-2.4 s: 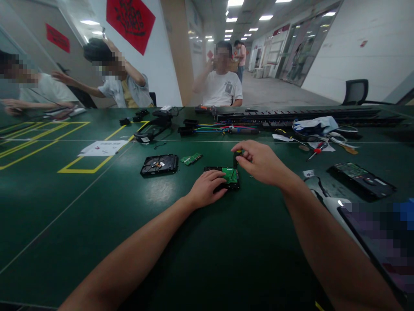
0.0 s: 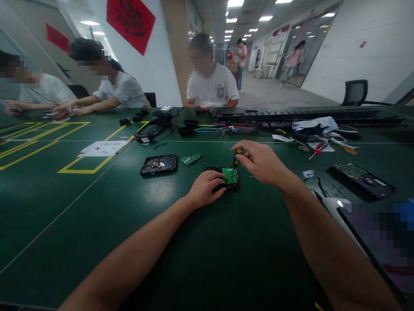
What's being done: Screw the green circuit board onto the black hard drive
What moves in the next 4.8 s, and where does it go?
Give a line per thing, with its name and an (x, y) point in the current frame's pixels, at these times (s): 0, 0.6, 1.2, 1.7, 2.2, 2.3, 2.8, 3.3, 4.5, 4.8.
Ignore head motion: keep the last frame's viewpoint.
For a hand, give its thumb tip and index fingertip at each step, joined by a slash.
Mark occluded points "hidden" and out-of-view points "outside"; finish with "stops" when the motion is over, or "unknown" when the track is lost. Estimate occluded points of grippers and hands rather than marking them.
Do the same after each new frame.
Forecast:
left hand: (226, 189)/(227, 185) (226, 189)/(227, 185) (226, 189)/(228, 184) (230, 190)/(230, 176) stops

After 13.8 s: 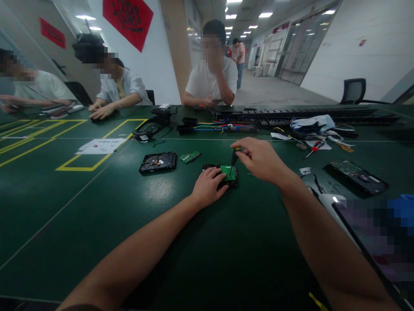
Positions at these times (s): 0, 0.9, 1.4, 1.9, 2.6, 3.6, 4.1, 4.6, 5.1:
right hand: (240, 153)/(232, 150) (236, 155)/(231, 155) (239, 154)/(233, 153) (240, 155)/(231, 152) (240, 155)/(231, 153) (237, 156)/(233, 158) (238, 157)/(233, 157) (238, 158)/(230, 158) (233, 156)/(233, 160)

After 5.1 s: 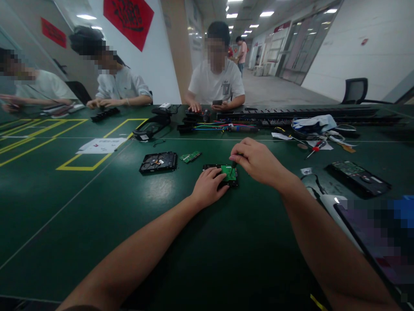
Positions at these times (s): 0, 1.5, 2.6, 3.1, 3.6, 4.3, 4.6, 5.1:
right hand: (234, 157)/(233, 160) (239, 156)/(232, 155) (239, 158)/(234, 154) (240, 163)/(235, 158) (240, 163)/(235, 157) (236, 165)/(230, 159) (235, 162)/(233, 159) (233, 162)/(233, 160)

